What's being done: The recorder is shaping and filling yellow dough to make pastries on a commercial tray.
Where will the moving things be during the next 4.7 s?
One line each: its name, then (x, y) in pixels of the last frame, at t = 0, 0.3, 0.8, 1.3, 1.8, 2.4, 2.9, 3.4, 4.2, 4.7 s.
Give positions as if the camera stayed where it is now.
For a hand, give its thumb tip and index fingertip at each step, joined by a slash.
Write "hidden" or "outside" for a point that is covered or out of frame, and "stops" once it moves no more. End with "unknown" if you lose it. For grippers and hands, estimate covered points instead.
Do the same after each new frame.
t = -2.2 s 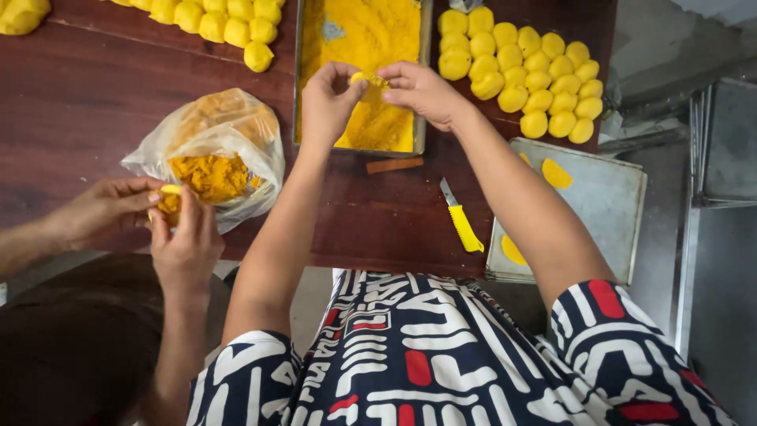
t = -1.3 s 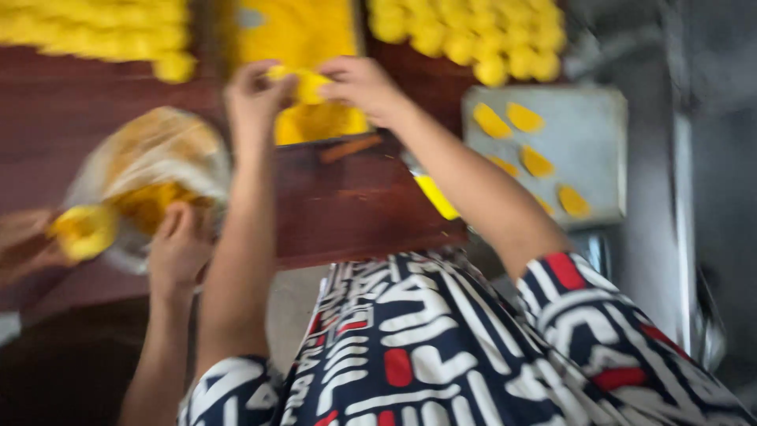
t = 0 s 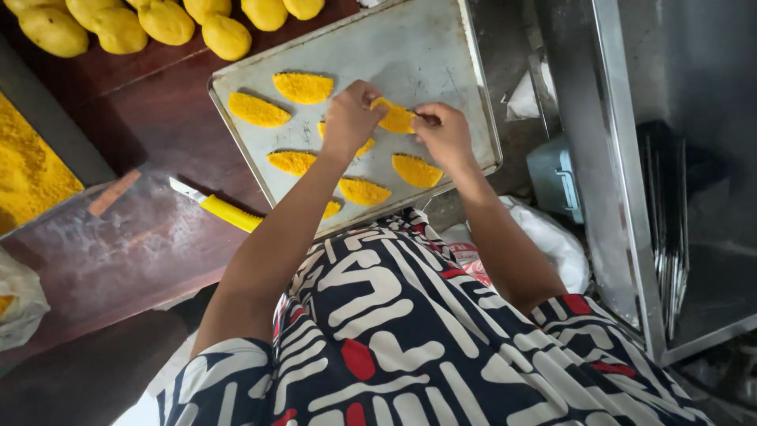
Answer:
yellow utility knife: (221, 208) (221, 208) (221, 208) (221, 208) (221, 208) (210, 176) (215, 166) stops
yellow dough piece: (226, 38) (226, 38) (226, 38) (223, 29) (146, 241) (155, 251) (138, 258) (156, 254) (159, 246) (147, 267)
left hand: (383, 108)/(374, 94) (371, 109)/(366, 100) (288, 81)/(272, 42) (233, 39)/(221, 19) (146, 239)/(127, 220) (186, 243)/(128, 236) (144, 253)/(80, 242) (82, 257)/(43, 249) (79, 260)/(44, 248) (75, 260)/(38, 252)
right hand: (413, 120)/(415, 114) (408, 126)/(414, 114) (431, 131)/(439, 106) (385, 181)/(391, 161) (253, 238)/(246, 217) (207, 225)/(192, 201) (163, 247)/(155, 225) (108, 220)/(103, 183) (99, 197)/(99, 164) (112, 233)/(97, 200)

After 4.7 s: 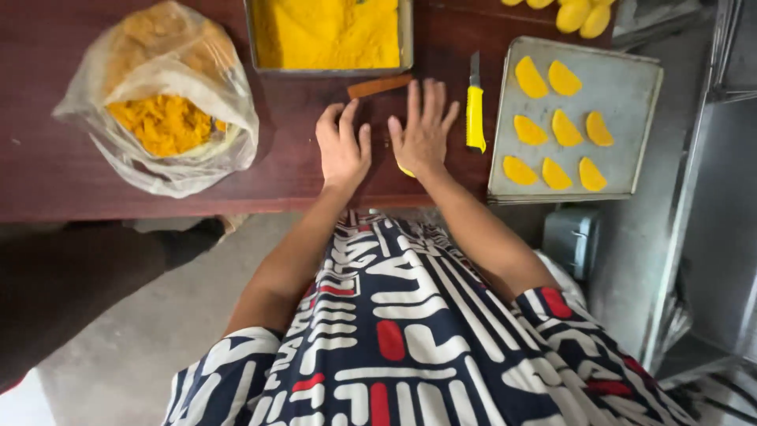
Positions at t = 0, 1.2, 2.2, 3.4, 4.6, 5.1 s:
yellow utility knife: (474, 106) (474, 106) (475, 100) (423, 145) (472, 120) (472, 120)
yellow dough piece: (409, 163) (437, 152) (419, 149) (428, 149) (431, 154) outside
half-moon yellow dough piece: hidden hidden hidden hidden (401, 160) (327, 200)
left hand: (365, 127)/(351, 102) (430, 188)/(426, 147) (459, 185)/(448, 136) (411, 181)/(409, 140) (405, 167)/(402, 150) (335, 202)/(327, 187)
right hand: (392, 119)/(417, 83) (434, 194)/(448, 150) (475, 117)/(493, 85) (417, 172)/(436, 132) (435, 152)/(432, 131) outside

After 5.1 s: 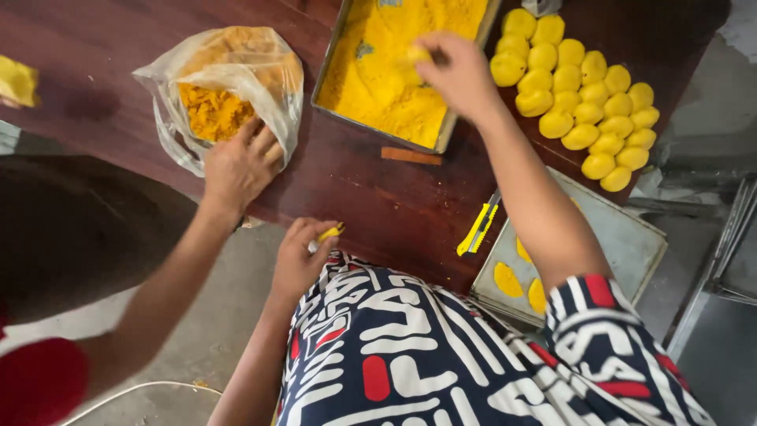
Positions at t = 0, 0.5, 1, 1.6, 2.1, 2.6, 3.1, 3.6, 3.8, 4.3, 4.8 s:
yellow dough piece: (415, 59) (361, 58) (364, 55) (436, 163) (608, 262) (604, 229) stops
half-moon yellow dough piece: (329, 233) (321, 215) (319, 216) (356, 223) (563, 253) (581, 229) hidden hidden hidden (574, 250) (392, 59)
left hand: (335, 239)/(333, 222) (329, 220)/(330, 206) (326, 222)/(329, 208) (382, 182)/(390, 180) (607, 247)/(596, 238) (611, 216)/(606, 204) (616, 249)/(612, 234) (609, 265)/(606, 253) (621, 268)/(614, 248) (583, 236)/(576, 213) (311, 182)/(309, 159)
right hand: (421, 66)/(420, 43) (357, 90)/(365, 36) (353, 86)/(367, 41) (502, 155)/(451, 141) (644, 271)/(627, 252) (617, 237)/(613, 230) (633, 267)/(637, 266) (609, 288)/(612, 288) (609, 289)/(614, 287) (580, 265)/(572, 240) (398, 86)/(399, 61)

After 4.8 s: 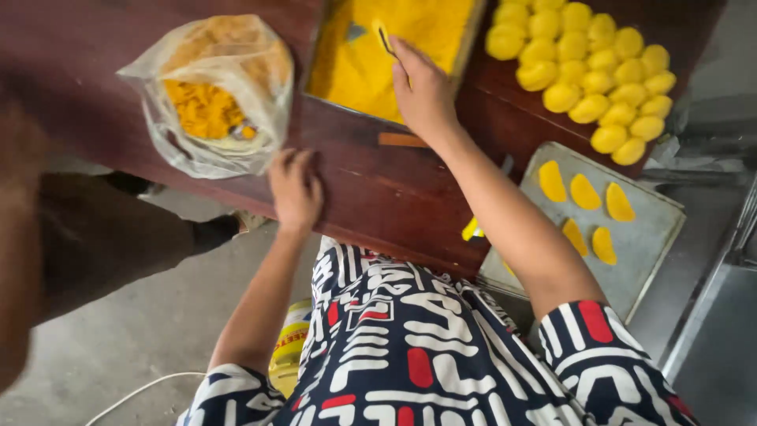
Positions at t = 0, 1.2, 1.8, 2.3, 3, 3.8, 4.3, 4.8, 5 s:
half-moon yellow dough piece: (384, 39) (398, 45) (492, 181) (617, 295) (622, 300) (638, 304) (638, 304) (622, 301) (611, 295)
half-moon yellow dough piece: (590, 293) (590, 293) (590, 293) (590, 293) (590, 293) (584, 291) (576, 287) stops
left hand: (309, 175)/(306, 152) (302, 173)/(301, 157) (483, 162)/(484, 155) (616, 279)/(610, 271) (631, 288)/(627, 279) (618, 290)/(620, 282) (630, 291)/(638, 282) (640, 293)/(641, 285) (628, 286)/(629, 280)
right hand: (393, 68)/(392, 40) (448, 13)/(392, 22) (555, 175)/(497, 158) (659, 315)/(632, 298) (628, 314)/(628, 312) (611, 308)/(619, 309) (634, 323)/(643, 321) (630, 317)/(633, 318) (627, 313)/(630, 313)

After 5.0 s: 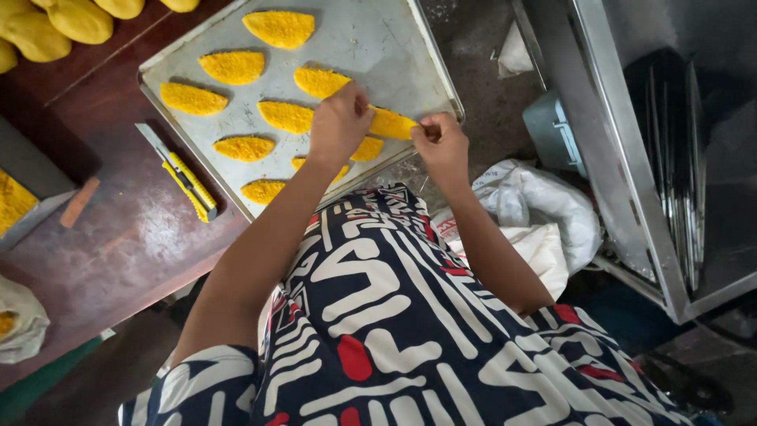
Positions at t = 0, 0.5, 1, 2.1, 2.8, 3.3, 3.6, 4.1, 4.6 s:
yellow dough ball: hidden hidden hidden (298, 175) (111, 255) (69, 269) (100, 270) (77, 279) (87, 264)
left hand: (370, 110)/(362, 104) (324, 144)/(314, 110) (30, 77)/outside (307, 196)/(295, 157) (135, 262)/(87, 241) (77, 285)/(22, 278) (73, 287)/(25, 285) (65, 293)/(14, 291) (53, 286)/(4, 282)
right hand: (413, 130)/(423, 123) (396, 131)/(403, 107) (191, 205)/(173, 182) (364, 224)/(372, 207) (149, 253)/(140, 238) (58, 233)/(45, 209) (60, 235)/(67, 197) (42, 230)/(7, 198) (43, 225)/(28, 179)

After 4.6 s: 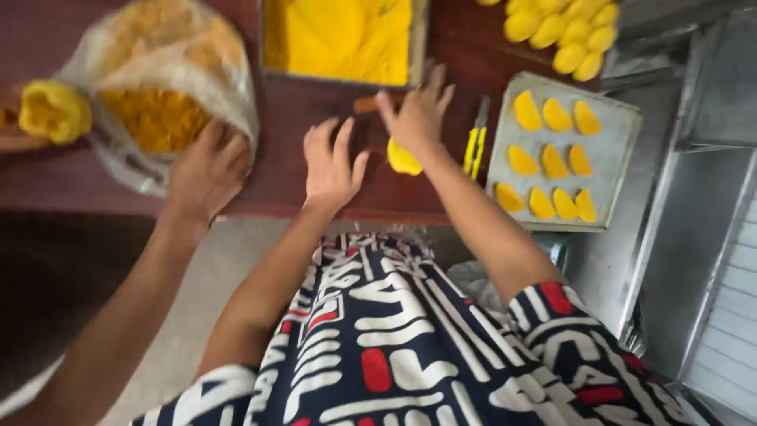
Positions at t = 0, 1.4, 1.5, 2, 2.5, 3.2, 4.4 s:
yellow utility knife: (477, 141) (477, 141) (477, 141) (477, 141) (477, 141) (477, 141) (485, 159)
yellow dough ball: (405, 156) (424, 168) (421, 168) (428, 168) (408, 160) (424, 171) (426, 169)
left hand: (367, 153)/(350, 119) (406, 218)/(411, 180) (409, 217)/(412, 181) (414, 195)/(416, 158) (390, 184)/(380, 145) (377, 178)/(359, 144) (410, 211)/(409, 164)
right hand: (379, 96)/(418, 61) (411, 220)/(423, 179) (411, 218)/(421, 176) (417, 200)/(430, 158) (385, 173)/(411, 128) (381, 204)/(406, 155) (487, 179)/(496, 149)

